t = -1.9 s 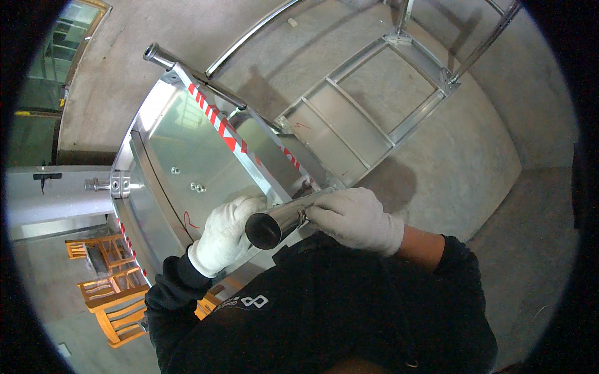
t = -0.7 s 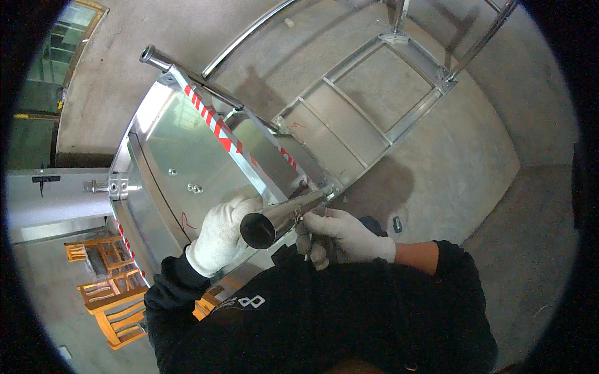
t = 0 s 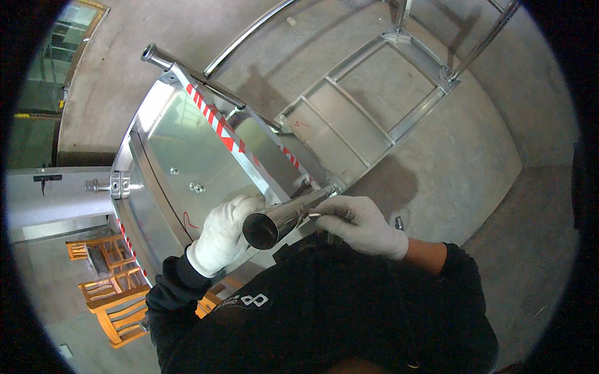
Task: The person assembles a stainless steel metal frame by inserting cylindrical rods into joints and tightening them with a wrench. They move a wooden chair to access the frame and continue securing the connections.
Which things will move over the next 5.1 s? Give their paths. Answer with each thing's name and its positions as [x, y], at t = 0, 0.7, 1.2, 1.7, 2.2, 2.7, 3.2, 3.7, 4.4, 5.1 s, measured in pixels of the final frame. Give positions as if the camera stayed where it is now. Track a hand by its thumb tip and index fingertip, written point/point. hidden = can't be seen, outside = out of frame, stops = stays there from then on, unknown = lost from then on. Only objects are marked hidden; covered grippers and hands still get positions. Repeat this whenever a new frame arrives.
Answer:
small metal hex key: [314, 215] [306, 217] [305, 218] [304, 219] [306, 218] [307, 217] hidden hidden [301, 218] [315, 217]
right hand: [315, 226]/[312, 215] [320, 223]/[309, 213] [320, 220]/[312, 211] [305, 218]/[302, 234] [306, 223]/[302, 231] [317, 227]/[309, 214] [321, 220]/[312, 211] [319, 222]/[318, 212] [301, 222]/[300, 231] [315, 228]/[313, 217]

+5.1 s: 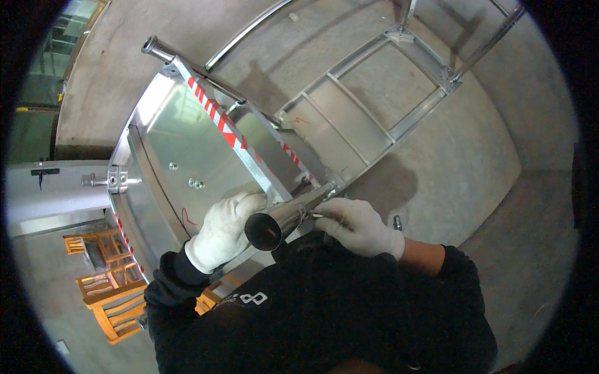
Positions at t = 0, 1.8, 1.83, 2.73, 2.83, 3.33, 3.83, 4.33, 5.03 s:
right hand: [316, 226]/[314, 215] [316, 223]/[314, 215] [315, 224]/[314, 216] [320, 226]/[311, 211] [318, 225]/[310, 210] [317, 226]/[310, 213] [326, 218]/[326, 210] [323, 220]/[326, 213] [308, 222]/[300, 228]

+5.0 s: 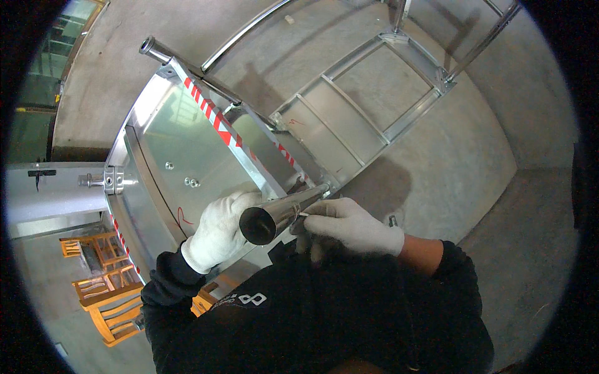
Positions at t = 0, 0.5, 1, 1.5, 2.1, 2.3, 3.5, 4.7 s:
small metal hex key: [303, 214] [310, 215] [305, 217] [302, 216] hidden hidden [322, 208] [299, 217]
right hand: [303, 220]/[295, 226] [311, 224]/[305, 210] [313, 226]/[305, 212] [321, 218]/[308, 208] [321, 216]/[315, 206] [317, 220]/[313, 209] [324, 214]/[312, 200] [298, 228]/[298, 222]

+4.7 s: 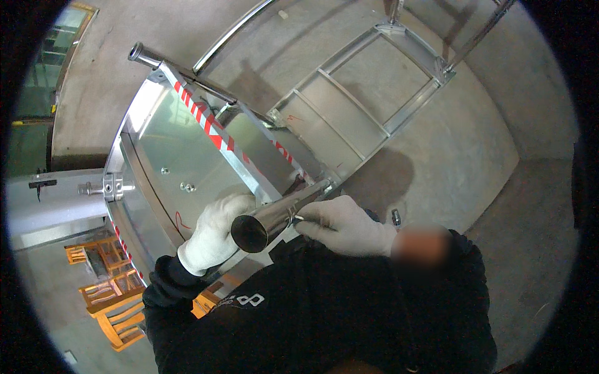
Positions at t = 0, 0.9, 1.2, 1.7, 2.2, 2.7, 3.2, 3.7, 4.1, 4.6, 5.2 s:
small metal hex key: [299, 218] hidden hidden hidden hidden [289, 198] [260, 235] [272, 235] hidden hidden hidden
short cylindrical steel connector: [396, 217] [396, 217] [393, 213] [390, 208] [301, 197] [232, 224] [229, 247] [255, 236] [260, 225] [260, 225] [303, 227]
left hand: [252, 229]/[252, 211] [218, 214]/[213, 205] [226, 211]/[219, 206] [235, 213]/[228, 207] [264, 209]/[264, 200] [268, 214]/[272, 190] [286, 236]/[275, 178] [307, 236]/[303, 187] [307, 230]/[299, 180] [305, 244]/[301, 174] [350, 245]/[340, 217]
right hand: [298, 229]/[297, 223] [396, 221]/[397, 222] [400, 216]/[400, 215] [384, 212]/[391, 210] [316, 177]/[296, 116] [258, 206]/[219, 184] [245, 221]/[217, 224] [260, 226]/[235, 220] unknown

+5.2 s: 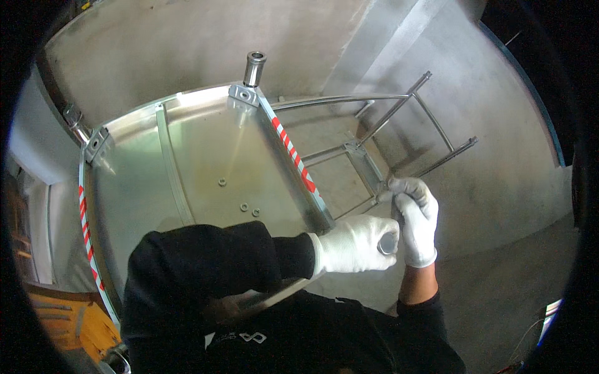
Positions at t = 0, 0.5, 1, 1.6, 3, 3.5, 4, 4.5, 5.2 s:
small metal hex key: hidden hidden [351, 269] [365, 295] hidden hidden hidden hidden hidden
short cylindrical steel connector: [387, 243] [378, 249] [372, 247] [364, 246] stops
wooden chair with slatted back: [80, 327] [80, 327] [80, 327] [80, 327] [80, 327] [80, 327] [80, 327] [80, 327] [99, 339]
dark metal wrench: hidden hidden hidden hidden [139, 366] [139, 366] [143, 360] [123, 337] [121, 330]
silver open-end wrench: hidden hidden hidden hidden [123, 352] [123, 352] [123, 352] [118, 333] [122, 328]
pair of steel bolts: hidden hidden hidden hidden [108, 361] [108, 361] [109, 351] [121, 336] [121, 334]
left hand: [392, 260]/[385, 248] [382, 265]/[381, 249] [338, 265]/[338, 248] [323, 288]/[290, 279] outside outside [113, 353]/[104, 345] [119, 341]/[114, 333] [129, 342]/[112, 329]
right hand: [403, 199]/[394, 187] [373, 245]/[374, 240] [349, 268]/[350, 264] [366, 300]/[363, 291] [311, 353]/[312, 341] outside/[232, 372] outside/[168, 364] [137, 353]/[135, 344] [168, 365]/[175, 355]

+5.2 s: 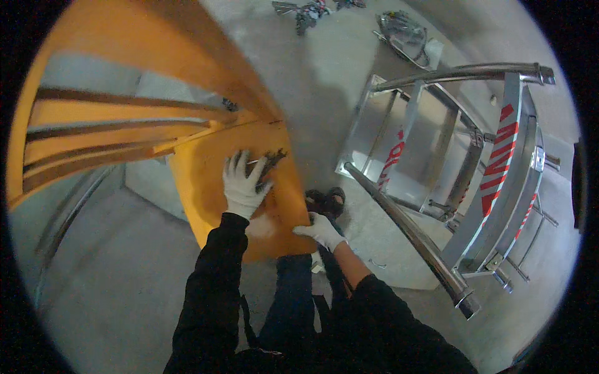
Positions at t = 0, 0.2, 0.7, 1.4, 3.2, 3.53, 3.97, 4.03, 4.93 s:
wooden chair with slatted back: [229, 164] [233, 156] [228, 124] [227, 145] [217, 70] stops
dark metal wrench: [270, 165] [266, 156] [248, 105] [268, 148] [218, 48] [208, 49] [221, 46] stops
silver open-end wrench: [268, 160] [263, 151] [245, 101] [259, 149] [215, 46] [205, 48] [216, 44] stops
pair of steel bolts: [254, 163] [252, 154] [237, 102] [208, 55] stops
left hand: [268, 184]/[262, 159] [263, 173]/[259, 150] [249, 119]/[243, 99] [172, 162]/[163, 163] [212, 61]/[207, 46] [201, 63]/[200, 46] [248, 70]/[250, 50] [254, 74]/[257, 56] [257, 68]/[260, 57]
right hand: [294, 230]/[298, 217] [294, 223]/[297, 213] [294, 174]/[306, 163] [304, 181]/[314, 175] [319, 263]/[322, 262] [322, 228]/[324, 231] [330, 241]/[325, 242] [328, 242]/[324, 241] [374, 209]/[379, 207]

